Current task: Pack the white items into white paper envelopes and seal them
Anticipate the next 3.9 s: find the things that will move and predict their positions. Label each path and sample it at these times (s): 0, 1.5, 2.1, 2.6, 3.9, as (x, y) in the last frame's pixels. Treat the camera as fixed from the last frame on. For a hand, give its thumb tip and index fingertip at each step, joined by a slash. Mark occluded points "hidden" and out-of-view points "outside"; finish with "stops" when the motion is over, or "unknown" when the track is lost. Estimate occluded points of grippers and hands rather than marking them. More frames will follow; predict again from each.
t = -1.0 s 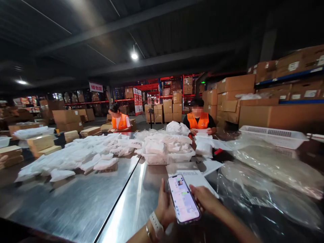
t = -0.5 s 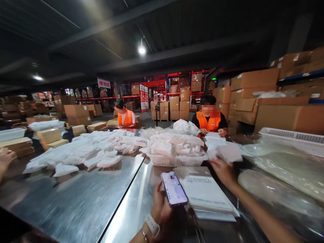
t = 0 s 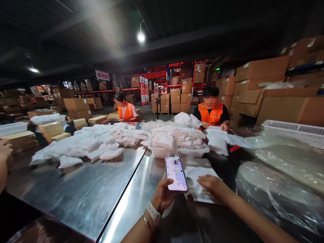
smartphone: (176, 173) (189, 187) (190, 190) stops
white paper envelope: (204, 184) (212, 182) stops
left hand: (174, 181)/(175, 167) (180, 190)/(185, 175) (181, 201)/(188, 179) stops
right hand: (208, 183)/(196, 180) (187, 195)/(190, 183) (189, 193)/(191, 184) (189, 192)/(191, 184) (195, 193)/(194, 184)

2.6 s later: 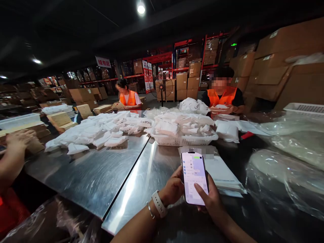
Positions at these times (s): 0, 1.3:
right hand: (193, 181)/(195, 172) (200, 182)/(199, 172)

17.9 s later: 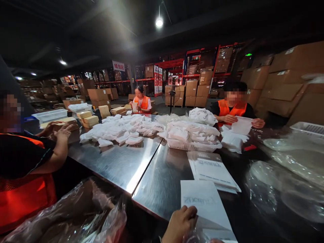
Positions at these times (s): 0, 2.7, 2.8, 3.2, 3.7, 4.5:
white paper envelope: (205, 206) (203, 211) (202, 211) (202, 216) (202, 217) (195, 214)
left hand: (196, 217)/(196, 219) (188, 210)/(182, 222) (184, 205)/(180, 217) (176, 215)/(176, 237) (190, 224)/(200, 222) (175, 210)/(181, 225)

